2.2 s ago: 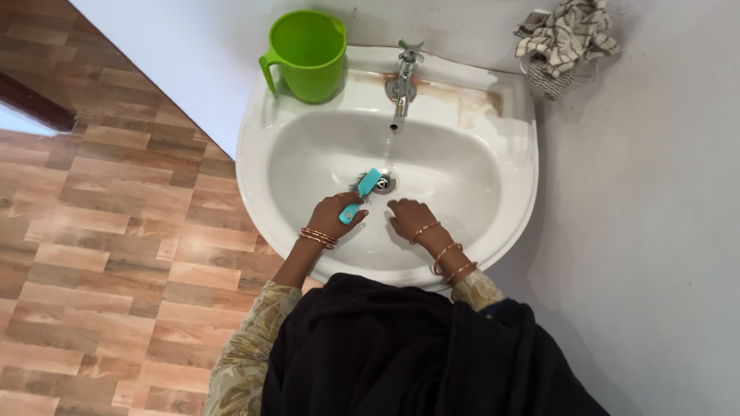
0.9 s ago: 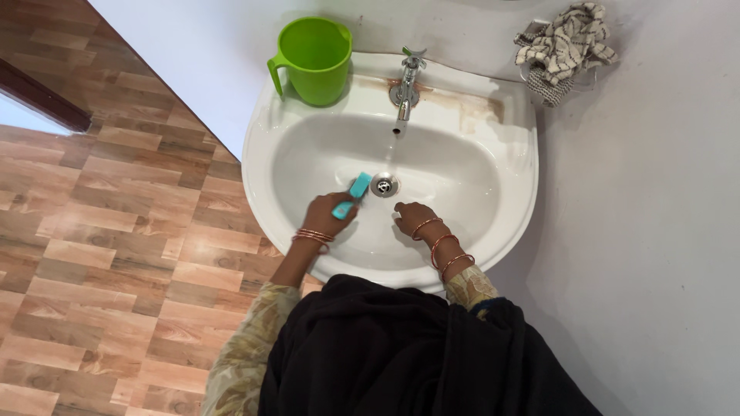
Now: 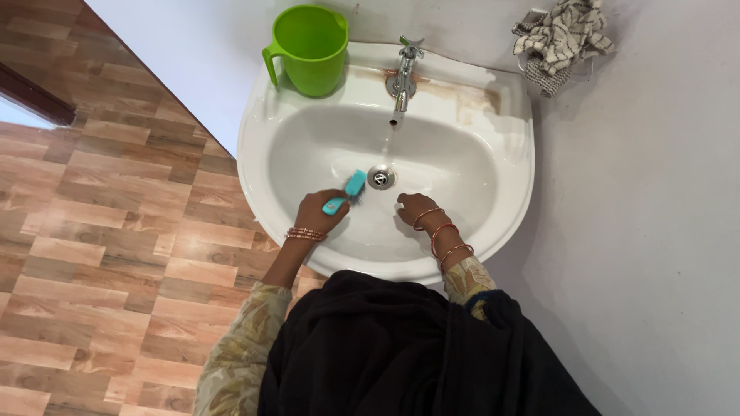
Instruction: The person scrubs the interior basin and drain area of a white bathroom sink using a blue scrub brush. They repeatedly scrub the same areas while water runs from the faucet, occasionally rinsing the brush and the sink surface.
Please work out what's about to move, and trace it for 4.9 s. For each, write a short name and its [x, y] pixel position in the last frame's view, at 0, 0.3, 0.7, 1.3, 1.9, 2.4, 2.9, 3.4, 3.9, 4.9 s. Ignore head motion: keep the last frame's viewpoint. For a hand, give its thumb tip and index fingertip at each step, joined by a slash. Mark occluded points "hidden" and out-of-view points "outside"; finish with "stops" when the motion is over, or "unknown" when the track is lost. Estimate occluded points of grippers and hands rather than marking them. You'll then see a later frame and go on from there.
turquoise scrub brush: [346, 194] [359, 196] [332, 189] [357, 187] [350, 183] [355, 190] [378, 192] [385, 194] [364, 185] [368, 193]
left hand: [349, 207]/[346, 196] [362, 213]/[361, 201] [337, 207]/[334, 195] [357, 201]/[358, 192] [356, 195]/[353, 187] [363, 205]/[359, 196] [383, 206]/[380, 196] [390, 208]/[388, 198] [374, 201]/[369, 191] [373, 210]/[369, 198]
right hand: [397, 210]/[398, 200] [397, 206]/[401, 198] [401, 213]/[408, 200] [397, 220]/[401, 209] stops

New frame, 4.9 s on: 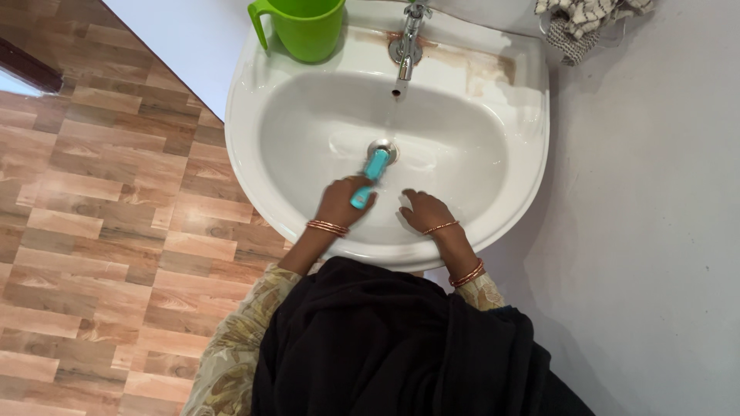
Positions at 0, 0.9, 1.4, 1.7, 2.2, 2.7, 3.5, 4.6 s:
turquoise scrub brush: [370, 178] [377, 182] [394, 192] [368, 176] [394, 174] [401, 169] [348, 187] [382, 185]
left hand: [375, 196]/[371, 183] [381, 200]/[378, 188] [392, 211]/[392, 196] [373, 195]/[371, 181] [392, 194]/[397, 171] [363, 175]/[362, 152] [343, 165]/[345, 144] [350, 173]/[354, 164]
right hand: [401, 209]/[405, 192] [405, 204]/[411, 180] [404, 203]/[410, 182] [405, 203]/[411, 182] [401, 199]/[399, 177] [427, 204]/[422, 181] [375, 207]/[376, 195] [406, 213]/[406, 194]

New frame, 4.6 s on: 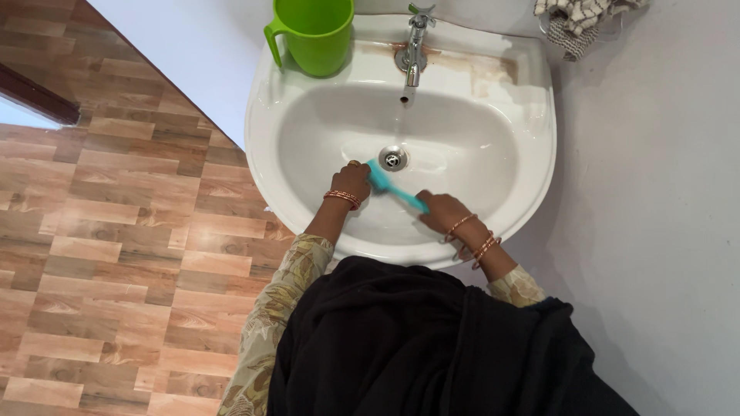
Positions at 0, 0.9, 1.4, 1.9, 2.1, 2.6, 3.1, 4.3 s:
turquoise scrub brush: [397, 191] [487, 91] [413, 54] [432, 62] [458, 75] [412, 65] [431, 79] [428, 63]
left hand: [363, 182]/[367, 172] [380, 187]/[381, 171] [378, 194]/[380, 178] [383, 186]/[381, 172] [379, 183]/[376, 168] [379, 178]/[375, 157] [380, 178]/[375, 161] [382, 177]/[378, 163]
right hand: [421, 217]/[421, 199] [496, 134]/[493, 115] [439, 90]/[429, 74] [452, 89]/[445, 83] [462, 99]/[460, 95] [444, 107]/[439, 98] [449, 127]/[442, 100] [440, 84]/[428, 66]

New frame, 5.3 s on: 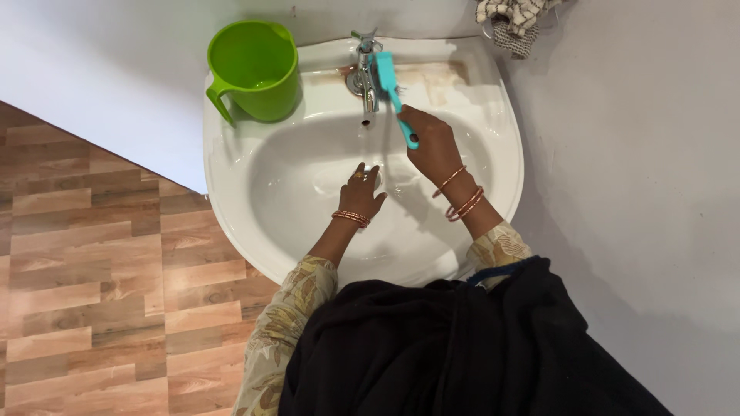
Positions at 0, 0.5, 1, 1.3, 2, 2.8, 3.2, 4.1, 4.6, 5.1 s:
turquoise scrub brush: [395, 101] [436, 94] [479, 113] [467, 135] [439, 116] [434, 190] [426, 187] [423, 185] [398, 205] [404, 202]
left hand: [385, 196]/[375, 166] [385, 197]/[375, 169] [383, 201]/[376, 175] [383, 199]/[376, 173] [387, 203]/[381, 175] [379, 199]/[371, 174] [363, 192]/[354, 174] [367, 195]/[363, 180] [383, 197]/[380, 183] [384, 200]/[380, 191]
right hand: [416, 138]/[402, 115] [444, 132]/[435, 105] [496, 146]/[484, 123] [483, 177]/[470, 152] [451, 165]/[440, 140] [442, 226]/[429, 207] [435, 222]/[422, 202] [437, 220]/[421, 200] [419, 234]/[401, 212] [412, 235]/[400, 216]

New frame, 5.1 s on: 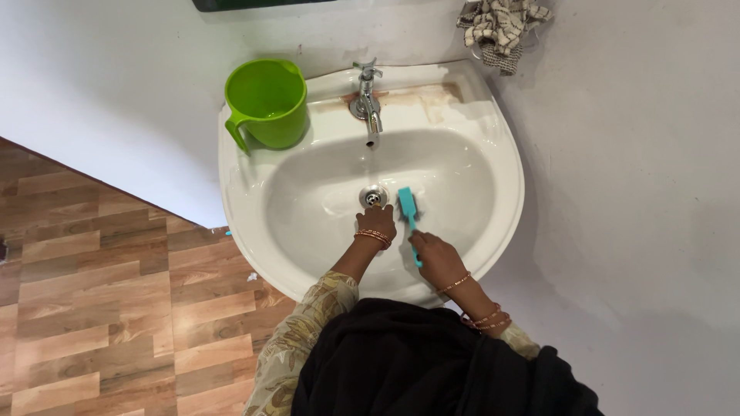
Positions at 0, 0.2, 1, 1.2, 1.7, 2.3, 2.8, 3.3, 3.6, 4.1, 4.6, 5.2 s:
turquoise scrub brush: [412, 226] [398, 262] [396, 235] [404, 246] [416, 221] [387, 232] [390, 236] [394, 222] [367, 231] [403, 243] [406, 238] [412, 241]
left hand: [391, 224]/[386, 215] [391, 223]/[387, 212] [391, 221]/[386, 209] [389, 218]/[383, 206] [376, 215]/[371, 198] [372, 201]/[366, 185] [371, 202]/[368, 186] [339, 200]/[328, 184] [336, 198]/[322, 189] [347, 211]/[337, 199] [355, 219]/[346, 209] [359, 220]/[350, 212]
right hand: [422, 258]/[409, 240] [422, 275]/[403, 258] [415, 256]/[396, 237] [427, 266]/[407, 248] [431, 250]/[416, 230] [412, 250]/[391, 227] [420, 256]/[397, 235] [425, 245]/[405, 225] [397, 253]/[377, 237] [441, 260]/[415, 245] [434, 247]/[411, 239] [445, 247]/[422, 241]

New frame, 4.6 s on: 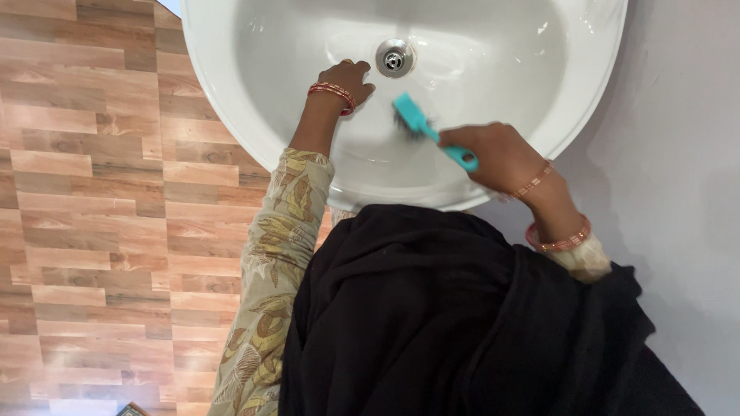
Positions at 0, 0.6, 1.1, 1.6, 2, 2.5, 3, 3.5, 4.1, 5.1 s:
turquoise scrub brush: [432, 134] [438, 139] [372, 131] [380, 99] [409, 116] [429, 155] [442, 148] [400, 83] [341, 112] [433, 130]
left hand: [372, 86]/[364, 68] [377, 89]/[368, 73] [361, 62]/[350, 39] [352, 39]/[336, 30] [354, 65]/[337, 55] [382, 99]/[375, 80] [388, 105]/[382, 90] [370, 88]/[359, 70] [333, 26]/[323, 15] [378, 78]/[368, 66]
right hand: [464, 155]/[439, 137] [477, 160]/[451, 144] [406, 166]/[385, 144] [403, 142]/[384, 120] [431, 153]/[413, 127] [471, 189]/[443, 156] [481, 188]/[455, 152] [418, 122]/[401, 91] [370, 144]/[347, 120] [457, 171]/[438, 139]

